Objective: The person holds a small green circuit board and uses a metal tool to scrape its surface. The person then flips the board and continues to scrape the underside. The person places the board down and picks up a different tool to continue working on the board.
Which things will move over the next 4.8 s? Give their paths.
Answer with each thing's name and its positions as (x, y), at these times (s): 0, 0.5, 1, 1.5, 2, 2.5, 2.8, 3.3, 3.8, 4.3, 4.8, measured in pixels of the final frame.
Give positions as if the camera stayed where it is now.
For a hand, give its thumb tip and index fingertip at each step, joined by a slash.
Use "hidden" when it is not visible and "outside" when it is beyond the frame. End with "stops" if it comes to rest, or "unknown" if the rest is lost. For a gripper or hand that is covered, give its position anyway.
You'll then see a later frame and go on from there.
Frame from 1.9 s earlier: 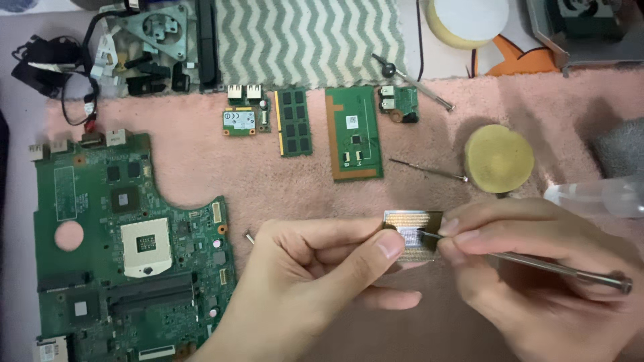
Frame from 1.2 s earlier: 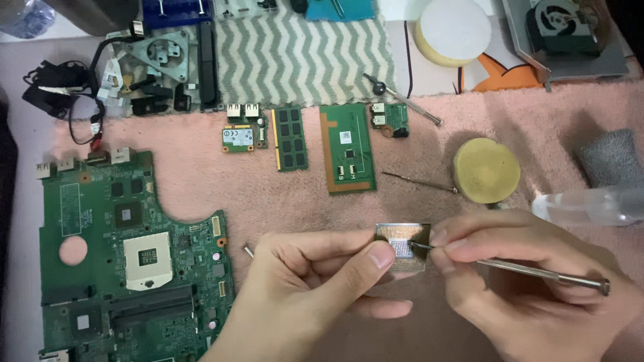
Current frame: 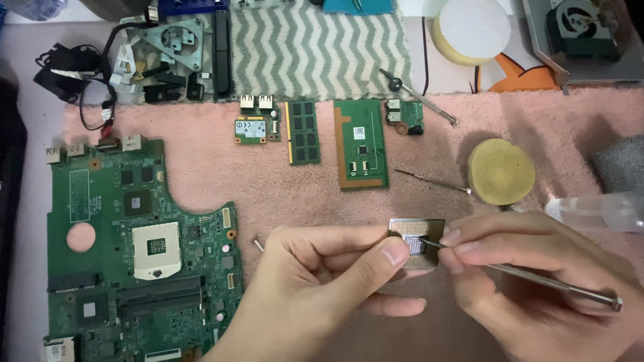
left hand: (399, 254)/(420, 246) (397, 254)/(420, 241) (404, 251)/(427, 250) (404, 262)/(424, 242) (405, 264)/(424, 247) (405, 266)/(423, 246) (403, 265)/(424, 248) (403, 264)/(424, 247) (405, 265)/(424, 243) (401, 263)/(422, 240) (401, 259)/(422, 236)
right hand: (446, 257)/(457, 252) (449, 255)/(463, 256) (449, 256)/(465, 255) (441, 261)/(455, 254) (436, 266)/(450, 258) (440, 263)/(455, 259) (441, 268)/(454, 260) (437, 260)/(453, 259) (441, 255)/(452, 258) (454, 252)/(457, 257) (448, 251)/(460, 254)

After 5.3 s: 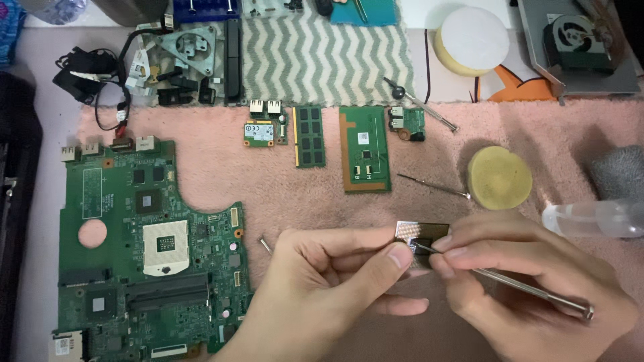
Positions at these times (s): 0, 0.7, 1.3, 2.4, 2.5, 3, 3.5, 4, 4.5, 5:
long silver precision screwdriver: (503, 279) (511, 275) (521, 274) (503, 276) (503, 277) (505, 277) (513, 277) (524, 275) (525, 278) (506, 278)
right hand: (436, 259)/(450, 254) (447, 251)/(452, 258) (453, 250)/(461, 257) (436, 262)/(446, 257) (435, 259)/(446, 257) (438, 258)/(444, 258) (449, 256)/(453, 257) (456, 254)/(462, 258) (449, 259)/(464, 260) (437, 264)/(448, 257)

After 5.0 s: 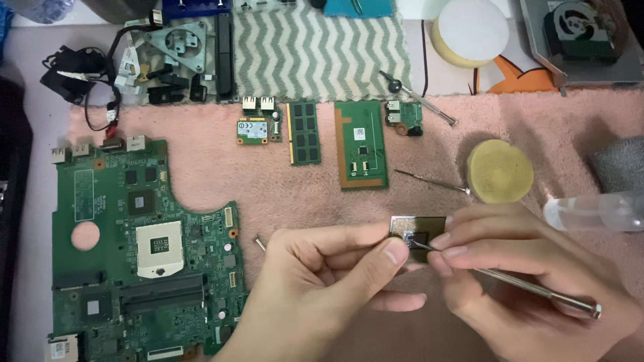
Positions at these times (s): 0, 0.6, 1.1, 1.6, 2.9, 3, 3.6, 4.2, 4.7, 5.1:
small square green CPU chip: (417, 239) (416, 240) (413, 239) (412, 235) (414, 236) (413, 236) (411, 235) (407, 229) (412, 231) (413, 234)
long silver precision screwdriver: (506, 277) (507, 276) (519, 272) (519, 268) (508, 274) (512, 274) (517, 272) (499, 270) stops
left hand: (399, 256)/(412, 243) (399, 256)/(409, 246) (396, 255)/(410, 241) (396, 256)/(414, 228) (399, 257)/(413, 245) (399, 256)/(409, 248) (396, 256)/(406, 246) (390, 254)/(397, 228) (399, 257)/(411, 240) (399, 256)/(415, 239)
right hand: (435, 262)/(446, 255) (432, 258)/(441, 255) (447, 253)/(455, 256) (445, 244)/(458, 252) (441, 252)/(447, 254) (442, 254)/(450, 254) (445, 249)/(459, 255) (431, 255)/(443, 255) (430, 246)/(441, 248) (433, 248)/(448, 246)

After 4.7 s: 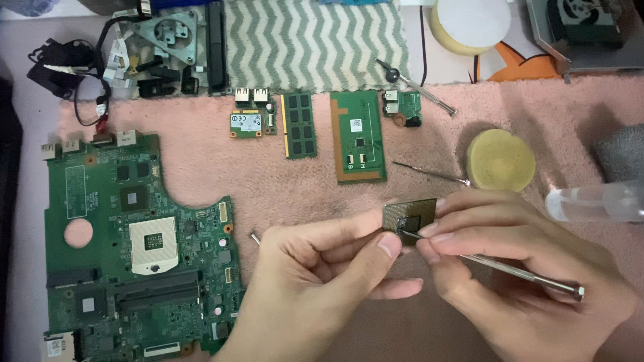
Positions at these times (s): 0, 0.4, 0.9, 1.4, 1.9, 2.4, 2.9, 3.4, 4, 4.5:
small square green CPU chip: (409, 223) (409, 226) (405, 221) (406, 221) (407, 223) (407, 223) (410, 224) (406, 222) (374, 223) (398, 227)
long silver precision screwdriver: (493, 262) (497, 265) (509, 260) (490, 263) (488, 265) (493, 266) (491, 266) (505, 261) (514, 265) (491, 258)
left hand: (396, 250)/(408, 232) (395, 249)/(412, 231) (388, 246)/(401, 222) (393, 247)/(410, 219) (392, 246)/(406, 221) (389, 250)/(400, 221) (393, 249)/(405, 225) (390, 247)/(400, 223) (383, 233)/(387, 183) (395, 256)/(399, 198)
right hand: (428, 238)/(439, 240) (431, 240)/(446, 237) (435, 241)/(450, 238) (426, 243)/(438, 242) (426, 243)/(437, 248) (424, 249)/(438, 247) (427, 243)/(440, 245) (439, 240)/(451, 238) (441, 240)/(450, 248) (421, 243)/(438, 243)

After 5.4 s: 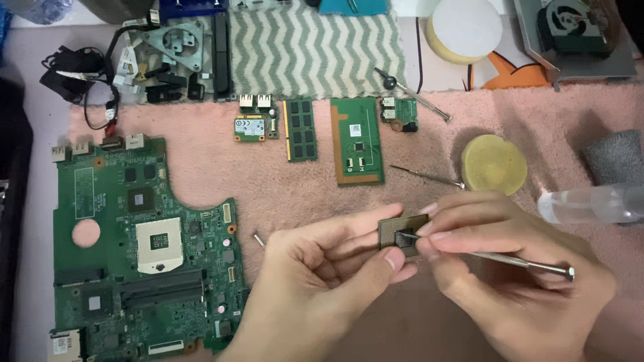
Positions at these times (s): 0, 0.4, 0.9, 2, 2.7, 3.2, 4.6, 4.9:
right hand: (422, 248)/(434, 242) (426, 245)/(443, 240) (427, 242)/(441, 239) (426, 238)/(432, 242) (426, 239)/(445, 234) (420, 244)/(428, 240) (428, 241)/(442, 239) (418, 245)/(436, 243)

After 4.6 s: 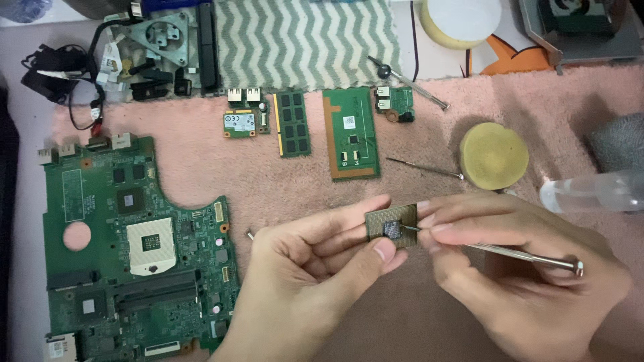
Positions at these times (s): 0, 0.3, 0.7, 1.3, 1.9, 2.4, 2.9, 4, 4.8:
small square green CPU chip: (391, 228) (390, 225) (389, 225) (389, 225) (390, 223) (391, 225) (389, 225) (388, 224) (382, 216)
long silver precision screwdriver: (493, 248) (484, 253) (472, 252) (490, 249) (474, 251) (486, 254) (490, 250) (479, 251) (471, 251)
left hand: (390, 251)/(390, 198) (390, 251)/(390, 199) (388, 252)/(390, 200) (391, 250)/(390, 197) (388, 253)/(390, 197) (393, 251)/(392, 196) (391, 254)/(390, 196) (388, 248)/(389, 196) (378, 239)/(381, 190)
right hand: (425, 235)/(438, 232) (414, 240)/(432, 237) (409, 235)/(419, 237) (419, 237)/(436, 232) (409, 240)/(421, 240) (423, 235)/(432, 238) (420, 239)/(438, 234) (419, 240)/(429, 235) (406, 240)/(420, 234)

